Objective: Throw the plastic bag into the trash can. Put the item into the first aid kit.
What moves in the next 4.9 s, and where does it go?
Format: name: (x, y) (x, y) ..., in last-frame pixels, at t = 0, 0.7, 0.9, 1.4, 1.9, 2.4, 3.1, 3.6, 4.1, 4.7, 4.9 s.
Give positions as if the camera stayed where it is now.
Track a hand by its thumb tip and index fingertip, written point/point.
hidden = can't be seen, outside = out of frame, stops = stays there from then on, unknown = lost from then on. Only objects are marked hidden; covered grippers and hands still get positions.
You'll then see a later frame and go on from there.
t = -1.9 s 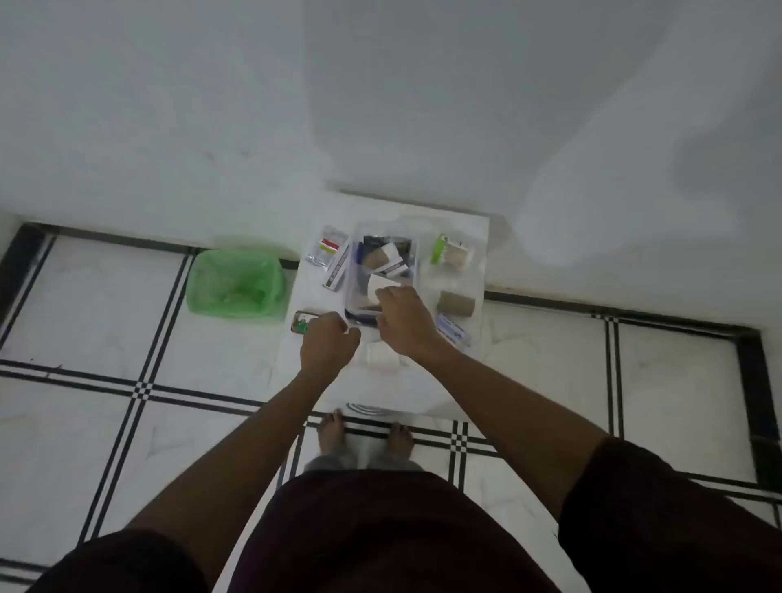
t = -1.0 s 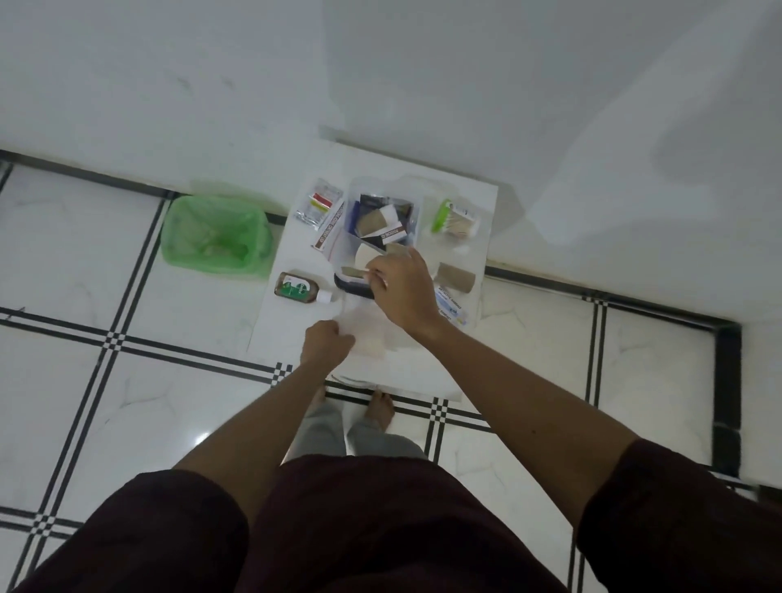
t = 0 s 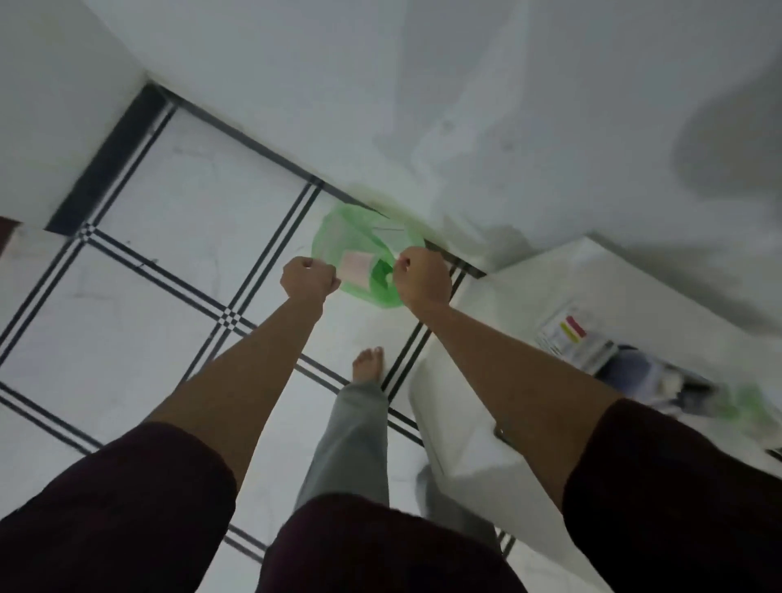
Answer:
clear plastic bag: (359, 263) (379, 268) (379, 268) hidden hidden hidden hidden hidden hidden hidden hidden
brown bottle with green label: (503, 433) (503, 433) (503, 433) (503, 433) (503, 433) (503, 433) (523, 438) (582, 442) (666, 471) (666, 485) (666, 485)
cotton swab jar with green lid: (745, 410) (745, 410) (745, 410) (745, 410) (745, 410) (745, 410) (750, 421) outside outside outside outside
left hand: (330, 275)/(327, 269) (351, 257)/(349, 248) (377, 257)/(375, 241) (650, 474)/(647, 436) (677, 491)/(682, 451) (566, 459)/(574, 421) (511, 454)/(522, 424) (571, 463)/(585, 429) (657, 486)/(670, 459) (651, 472)/(644, 462) (617, 412)/(617, 396)
right hand: (409, 263)/(413, 277) (385, 275)/(387, 276) (414, 277)/(417, 272) (715, 495)/(698, 462) (776, 512)/(777, 483) outside (748, 453)/(757, 418) outside (724, 447)/(745, 402) (668, 449)/(676, 409) (694, 449)/(699, 413)

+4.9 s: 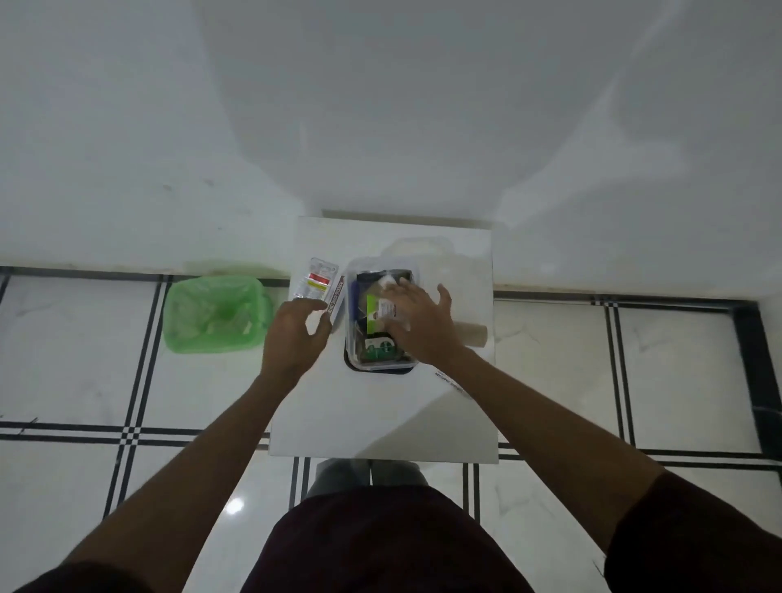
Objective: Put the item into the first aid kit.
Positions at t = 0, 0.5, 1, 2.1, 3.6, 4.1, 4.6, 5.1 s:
cotton swab jar with green lid: (381, 311) (389, 294) stops
tan bandage roll: (469, 334) (465, 331) (458, 311) (385, 329) (382, 340) (390, 330) (387, 330) (395, 324)
long white ointment box: (336, 297) (336, 297) (329, 286) (397, 266) (393, 274) (393, 272) (386, 271) (381, 273)
left hand: (324, 317)/(323, 307) (342, 319)/(325, 310) (325, 310)/(315, 308) (376, 269)/(381, 256) (390, 286)/(376, 276) (381, 278)/(381, 274) (359, 271)/(361, 267) (326, 287)/(313, 272)
right hand: (384, 314)/(384, 290) (460, 335)/(463, 308) (470, 323)/(462, 304) (368, 338)/(398, 286) (368, 357)/(381, 305) (397, 345)/(398, 322) (385, 331)/(396, 321) (452, 312)/(451, 304)

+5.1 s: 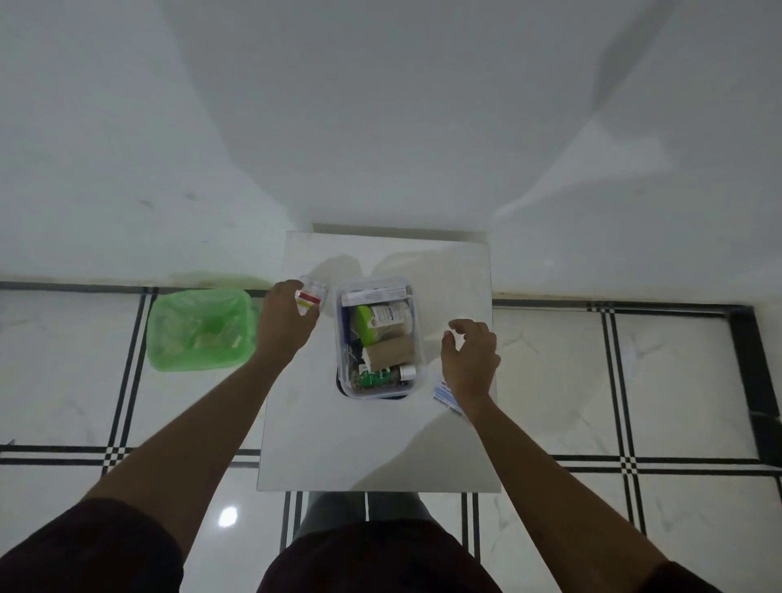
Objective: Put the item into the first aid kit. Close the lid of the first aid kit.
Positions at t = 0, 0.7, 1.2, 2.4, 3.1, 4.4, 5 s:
silver pill strip with red and yellow stripes: (309, 296) (311, 315) (298, 325) (365, 338) (363, 338) hidden hidden
blue and white adhesive bandage strips: (447, 396) (439, 381) (448, 396) (384, 420) (389, 404) (367, 397) (367, 397)
black first aid lid: (347, 393) (347, 393) (347, 393) (347, 393) (347, 393) (403, 358) (445, 347)
clear plastic first aid box: (378, 337) (378, 337) (378, 337) (378, 337) (378, 337) (341, 344) (364, 342)
left hand: (316, 309)/(303, 292) (329, 333)/(307, 324) (297, 326)/(296, 335) (354, 329)/(343, 340) (342, 329)/(339, 335) (303, 346)/(292, 347) (329, 338)/(319, 340)
right hand: (450, 334)/(450, 326) (439, 367)/(459, 350) (436, 377)/(480, 370) (396, 356)/(386, 355) (403, 366)/(413, 351) (425, 373)/(439, 376) (451, 346)/(454, 328)

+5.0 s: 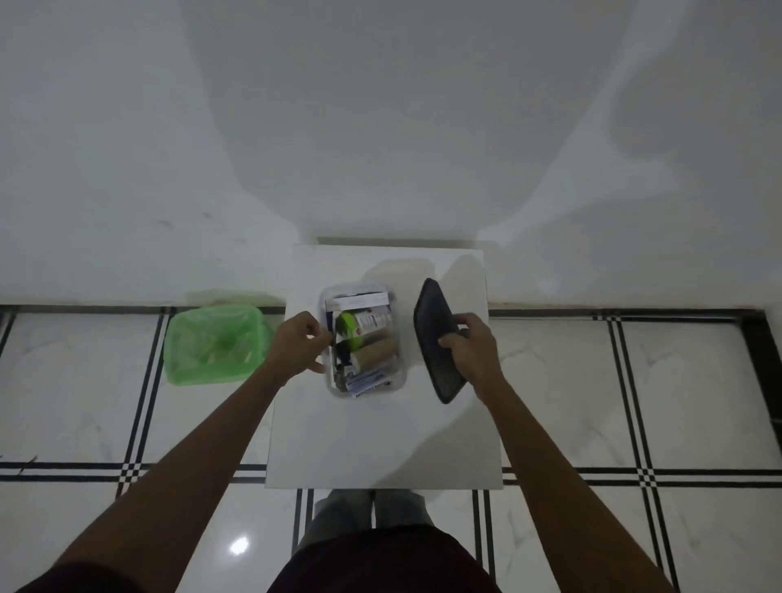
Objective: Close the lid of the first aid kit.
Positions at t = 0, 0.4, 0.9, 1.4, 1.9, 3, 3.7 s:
black first aid lid: (437, 340) (381, 334) (375, 337) (369, 333) (372, 331) stops
clear plastic first aid box: (363, 340) (337, 327) (375, 338) (372, 337) (375, 337) hidden hidden
left hand: (330, 336)/(321, 339) (324, 313)/(328, 321) (343, 327)/(339, 323) (336, 329)/(336, 334) (345, 326)/(335, 326) (364, 321)/(346, 297) (363, 323)/(345, 295)
right hand: (444, 340)/(447, 324) (336, 364)/(352, 331) (413, 328)/(415, 336) (404, 317)/(409, 319) (405, 325)/(411, 327) (404, 279)/(396, 286) (398, 282)/(407, 269)

